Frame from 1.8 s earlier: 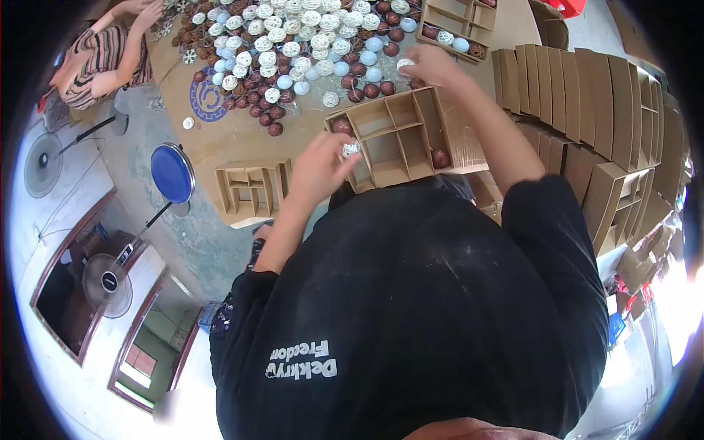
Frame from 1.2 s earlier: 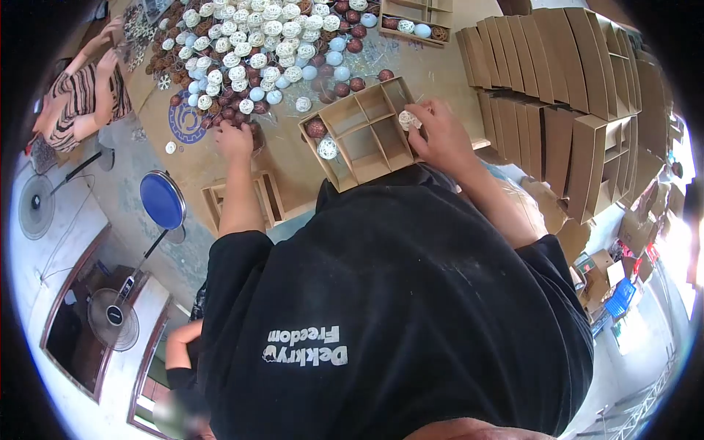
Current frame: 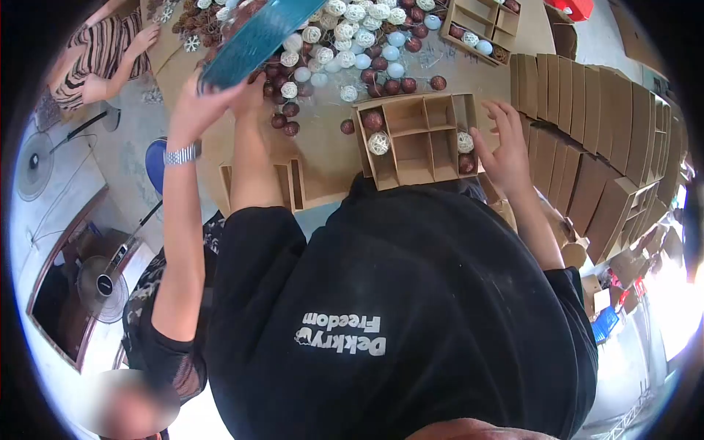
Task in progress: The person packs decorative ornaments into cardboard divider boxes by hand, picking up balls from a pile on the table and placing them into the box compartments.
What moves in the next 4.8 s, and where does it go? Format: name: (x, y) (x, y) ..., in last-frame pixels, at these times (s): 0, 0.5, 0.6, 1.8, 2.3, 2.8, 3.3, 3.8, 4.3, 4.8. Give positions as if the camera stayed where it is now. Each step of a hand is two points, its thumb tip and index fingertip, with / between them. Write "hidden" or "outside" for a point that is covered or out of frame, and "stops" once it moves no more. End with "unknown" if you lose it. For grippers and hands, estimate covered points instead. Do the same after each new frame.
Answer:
pale blue ball: hidden hidden hidden (336, 92) (399, 174) (388, 174) (387, 168) (383, 163) stops
left hand: (273, 79)/(251, 66) (294, 70)/(273, 47) (324, 86)/(300, 61) (342, 104)/(323, 96) (401, 185)/(408, 160) (391, 184)/(391, 163) (391, 178)/(388, 159) (385, 171)/(379, 159) (272, 88)/(267, 82) (231, 79)/(221, 84)
right hand: (475, 131)/(487, 104) (472, 131)/(483, 103) (473, 131)/(484, 104) (465, 146)/(475, 118) (471, 130)/(483, 116) (472, 122)/(487, 108) (464, 128)/(465, 112) (462, 135)/(463, 120) (478, 105)/(481, 88) (492, 110)/(496, 96)

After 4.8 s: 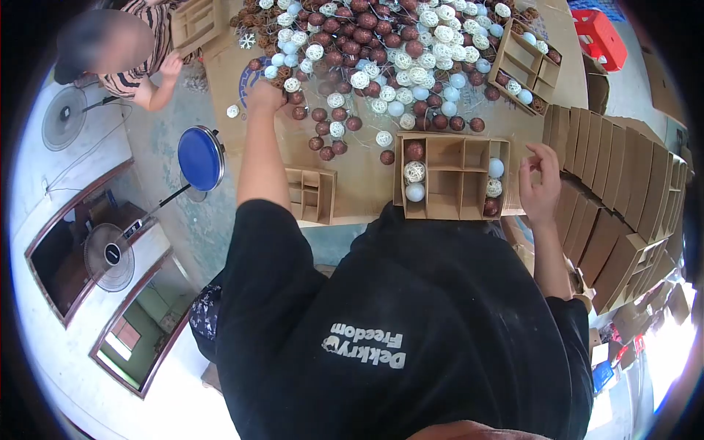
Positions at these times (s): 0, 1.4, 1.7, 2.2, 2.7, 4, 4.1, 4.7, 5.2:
cardboard divider box: (452, 176) (452, 176) (452, 176) (452, 176) (451, 177) (457, 180) (467, 155) (540, 78) (540, 78)
cardboard divider box: hidden hidden hidden hidden hidden hidden (453, 212) (446, 179) (442, 194)
white wicker ball: (415, 172) (415, 172) (415, 172) (415, 172) (415, 172) (414, 164) (423, 134) (530, 92) (530, 92)
white wicker ball: (494, 188) (494, 188) (494, 188) (494, 188) (494, 188) (499, 187) (508, 169) hidden hidden
pale blue ball: (415, 191) (415, 191) (415, 191) (415, 191) (415, 191) (414, 184) (421, 158) (543, 102) (543, 102)
pale blue ball: (495, 168) (495, 168) (495, 168) (495, 168) (495, 168) (501, 167) (512, 148) hidden hidden
brown wicker ball: hidden (390, 221) (392, 212) (408, 207) hidden (415, 199) (419, 176) (555, 110) (555, 110)
brown wicker ball: hidden (529, 167) (506, 156) (500, 154) (499, 153) (504, 150) (517, 131) hidden hidden
left hand: (281, 84)/(270, 86) (406, 232)/(396, 207) (401, 221)/(398, 199) (414, 218)/(412, 200) (420, 223)/(422, 208) (418, 216)/(408, 208) (401, 206)/(394, 196) (398, 175)/(389, 164) (383, 171)/(387, 170)
right hand: (525, 160)/(530, 147) (520, 170)/(534, 158) (507, 161)/(518, 146) (495, 157)/(503, 142) (497, 177)/(509, 160) (513, 178)/(511, 182) (526, 171)/(522, 175) (496, 151)/(495, 152) (490, 149)/(492, 143)

